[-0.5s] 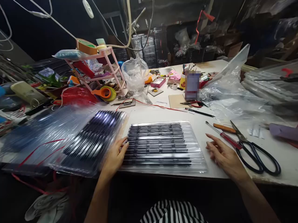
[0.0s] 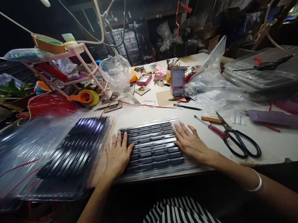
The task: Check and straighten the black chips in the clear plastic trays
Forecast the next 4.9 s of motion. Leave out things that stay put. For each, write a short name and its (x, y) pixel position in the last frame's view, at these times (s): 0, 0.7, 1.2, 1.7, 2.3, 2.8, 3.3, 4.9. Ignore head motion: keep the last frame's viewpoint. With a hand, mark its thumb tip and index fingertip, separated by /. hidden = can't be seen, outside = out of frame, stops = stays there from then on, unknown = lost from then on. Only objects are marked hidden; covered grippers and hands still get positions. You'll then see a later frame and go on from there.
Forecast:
clear ribbed plastic tray: (157, 151) (164, 171) (162, 171) (154, 147) (157, 146) (173, 120) hidden (242, 80)
clear ribbed plastic tray: (157, 147) (165, 167) (161, 166) (153, 150) (157, 150) (156, 146) stops
batch of black chip strips: (153, 147) (158, 169) (152, 167) (149, 147) (153, 147) stops
left hand: (133, 143)/(127, 133) (115, 177)/(122, 160) unknown

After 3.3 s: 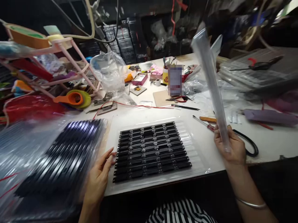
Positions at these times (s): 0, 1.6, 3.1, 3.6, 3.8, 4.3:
clear ribbed plastic tray: hidden (239, 80) (74, 125) (50, 168) stops
left hand: (113, 155)/(114, 148) (115, 149)/(115, 141) (54, 166)/(61, 151) (82, 171)/(96, 163) (116, 167)/(116, 152) (141, 160)/(140, 144)

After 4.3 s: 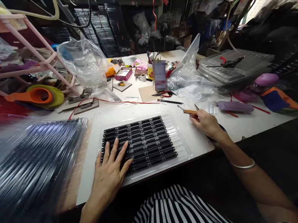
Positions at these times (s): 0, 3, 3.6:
red-handled screwdriver: (191, 115) (193, 117) (201, 115)
right hand: (191, 117)/(193, 119) (181, 118)/(179, 117) (191, 119)/(192, 114)

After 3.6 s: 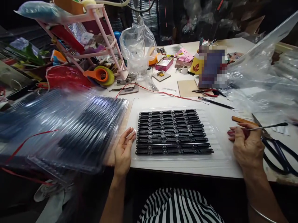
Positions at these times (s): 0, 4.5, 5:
red-handled screwdriver: (256, 128) (209, 123) (206, 123)
right hand: (235, 129)/(239, 123) (204, 125)/(208, 115) (203, 126)/(203, 121)

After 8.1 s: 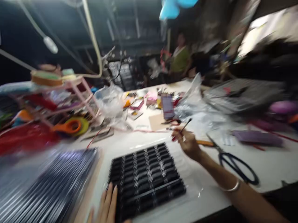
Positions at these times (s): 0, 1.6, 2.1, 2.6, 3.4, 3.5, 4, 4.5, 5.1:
red-handled screwdriver: (182, 130) (170, 138) (168, 137) (168, 138) (168, 139) (168, 139) (170, 138) (172, 134) (171, 140)
right hand: (174, 133)/(172, 131) (165, 139)/(163, 139) (165, 140)/(163, 139) (165, 141)/(162, 139) (165, 142)/(162, 141) (165, 142)/(163, 141) (167, 142)/(165, 139) (169, 139)/(170, 139) (174, 146)/(175, 150)

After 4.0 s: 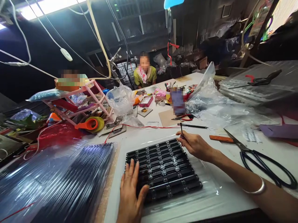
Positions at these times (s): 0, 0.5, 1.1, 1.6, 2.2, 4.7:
red-handled screwdriver: (182, 135) (184, 131) (184, 137) (189, 138) (193, 128) (194, 132)
clear ribbed plastic tray: (70, 183) (70, 183) (70, 183) (70, 183) (70, 183) (128, 162)
left hand: (143, 182)/(138, 164) (117, 177)/(114, 167) (117, 177)/(113, 168) (116, 184)/(112, 173) (115, 211)/(117, 198) unknown
right hand: (179, 138)/(176, 136) (181, 136)/(182, 135) (186, 143)/(188, 147) (186, 142)/(189, 147) (187, 131)/(191, 133) (180, 173)/(175, 153)

